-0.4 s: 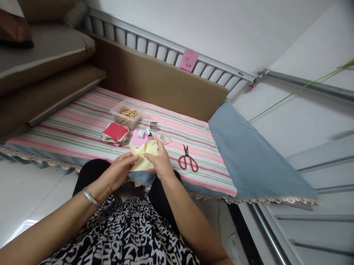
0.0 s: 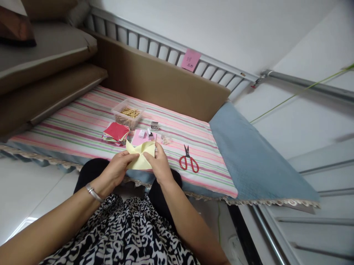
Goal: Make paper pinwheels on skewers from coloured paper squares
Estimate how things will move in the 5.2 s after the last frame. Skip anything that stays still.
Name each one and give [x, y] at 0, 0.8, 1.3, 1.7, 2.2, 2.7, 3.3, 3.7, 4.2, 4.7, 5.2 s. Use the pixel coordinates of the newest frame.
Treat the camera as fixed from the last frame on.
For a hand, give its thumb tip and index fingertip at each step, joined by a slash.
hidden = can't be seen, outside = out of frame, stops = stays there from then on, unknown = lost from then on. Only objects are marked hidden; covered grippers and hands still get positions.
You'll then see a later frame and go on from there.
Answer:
yellow paper pinwheel: [141, 155] [140, 156] [141, 159] [141, 160] [140, 161] [143, 165] [150, 159] [145, 156] [138, 155] [139, 155] [142, 158]
left hand: [142, 155]/[141, 155] [141, 156]/[139, 155] [145, 162]/[143, 159] [146, 163]/[146, 161] [146, 163]/[146, 161] [145, 167]/[145, 166] [146, 155]/[144, 147] [149, 158]/[149, 156] [139, 155]/[138, 155] [141, 156]/[140, 156] [147, 160]/[144, 159]
right hand: [145, 153]/[151, 140] [147, 169]/[143, 169] [147, 164]/[144, 165] [144, 163]/[145, 165] [147, 163]/[146, 165] [150, 162]/[149, 148] [151, 159]/[153, 144] [148, 156]/[153, 143] [147, 165]/[145, 154] [146, 167]/[143, 167] [147, 161]/[145, 162]

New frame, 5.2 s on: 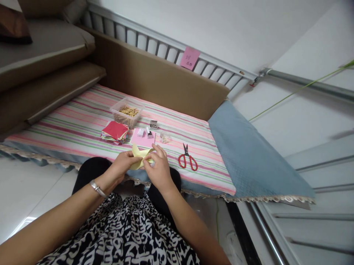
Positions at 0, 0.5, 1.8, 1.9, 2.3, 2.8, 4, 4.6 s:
yellow paper pinwheel: [141, 157] [141, 157] [140, 159] [139, 156] [127, 133] [131, 120] [134, 123] [137, 126]
left hand: [145, 159]/[143, 157] [145, 160]/[143, 158] [144, 161]/[143, 158] [142, 159]/[142, 156] [129, 135]/[127, 134] [132, 121]/[131, 119] [136, 124]/[134, 124] [138, 126]/[138, 127]
right hand: [145, 160]/[143, 160] [146, 159]/[144, 160] [145, 159]/[143, 160] [146, 159]/[143, 160] [156, 150]/[154, 150] [152, 133]/[150, 134] [148, 134]/[147, 135] [148, 133]/[147, 135]

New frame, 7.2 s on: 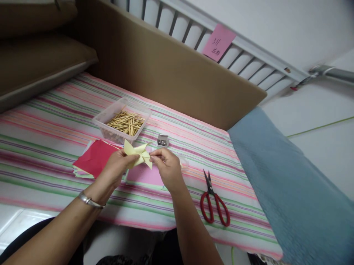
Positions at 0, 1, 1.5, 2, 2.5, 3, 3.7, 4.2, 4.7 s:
right hand: [152, 155]/[150, 157] [146, 156]/[145, 158] [146, 156]/[145, 159] [146, 157]/[146, 159] [147, 155]/[150, 152] [146, 156]/[145, 152] [145, 156]/[147, 156] stops

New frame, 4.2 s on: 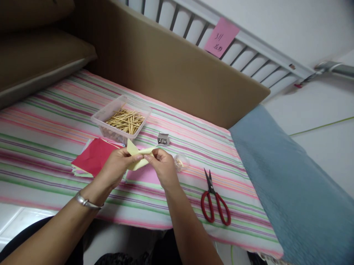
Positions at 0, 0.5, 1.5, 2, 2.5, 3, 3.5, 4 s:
yellow paper pinwheel: [140, 155] [140, 156] [140, 157] [105, 161] [119, 161] [147, 174] [159, 174] [154, 170]
short wooden skewer: hidden hidden hidden hidden [123, 122] [174, 157] [161, 153] [154, 158]
left hand: [146, 155]/[144, 153] [147, 156]/[144, 154] [143, 156]/[144, 157] [106, 162]/[109, 160] [119, 161]/[124, 164] [147, 172]/[150, 170] [154, 168]/[159, 169] [150, 166]/[153, 165]
right hand: [145, 155]/[146, 155] [145, 155]/[147, 156] [159, 143]/[159, 141] [114, 118]/[114, 120] [121, 121]/[124, 122] [167, 155]/[169, 145] [162, 155]/[161, 156] [156, 160]/[156, 160]

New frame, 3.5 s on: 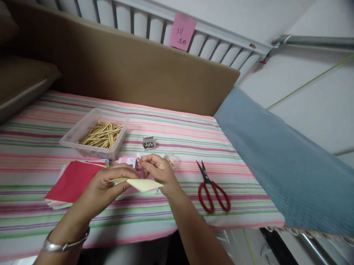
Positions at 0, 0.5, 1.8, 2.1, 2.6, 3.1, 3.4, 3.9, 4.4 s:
yellow paper pinwheel: [141, 185] [134, 182] [130, 181] [130, 181] [130, 181] [129, 176] [129, 176] [123, 171] [116, 161]
short wooden skewer: [141, 161] [132, 169] [130, 172] [130, 173] hidden hidden hidden hidden [132, 177]
left hand: [134, 180]/[140, 179] [128, 179]/[132, 177] [123, 177]/[127, 178] [122, 177]/[128, 177] [122, 177]/[127, 177] [123, 176]/[126, 176] [123, 176]/[123, 177] [122, 170]/[116, 168] [112, 164]/[107, 154]
right hand: [141, 163]/[142, 164] [134, 171]/[135, 171] [128, 175]/[128, 172] [128, 175]/[127, 172] [128, 176]/[127, 173] [132, 174]/[128, 175] [131, 174]/[129, 176] [131, 175]/[128, 172] [136, 187]/[136, 188]

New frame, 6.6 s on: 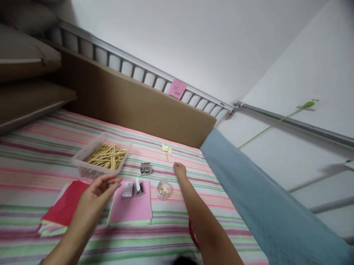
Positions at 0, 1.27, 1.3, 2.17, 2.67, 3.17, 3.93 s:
red paper square: [66, 203] [86, 199] [86, 199] [86, 202] [84, 202] [92, 224] outside
red-handled scissors: [193, 235] [193, 235] [193, 235] [193, 235] [193, 235] [199, 221] [211, 229]
left hand: [119, 181]/[116, 175] [74, 208]/[70, 191] [74, 208]/[70, 191] [72, 209]/[69, 194] [71, 198]/[71, 197] unknown
right hand: [173, 162]/[175, 162] [145, 214]/[141, 212] [145, 214]/[141, 213] [145, 213]/[141, 212] [147, 212]/[142, 210] [198, 219]/[197, 213] [197, 207]/[196, 206]

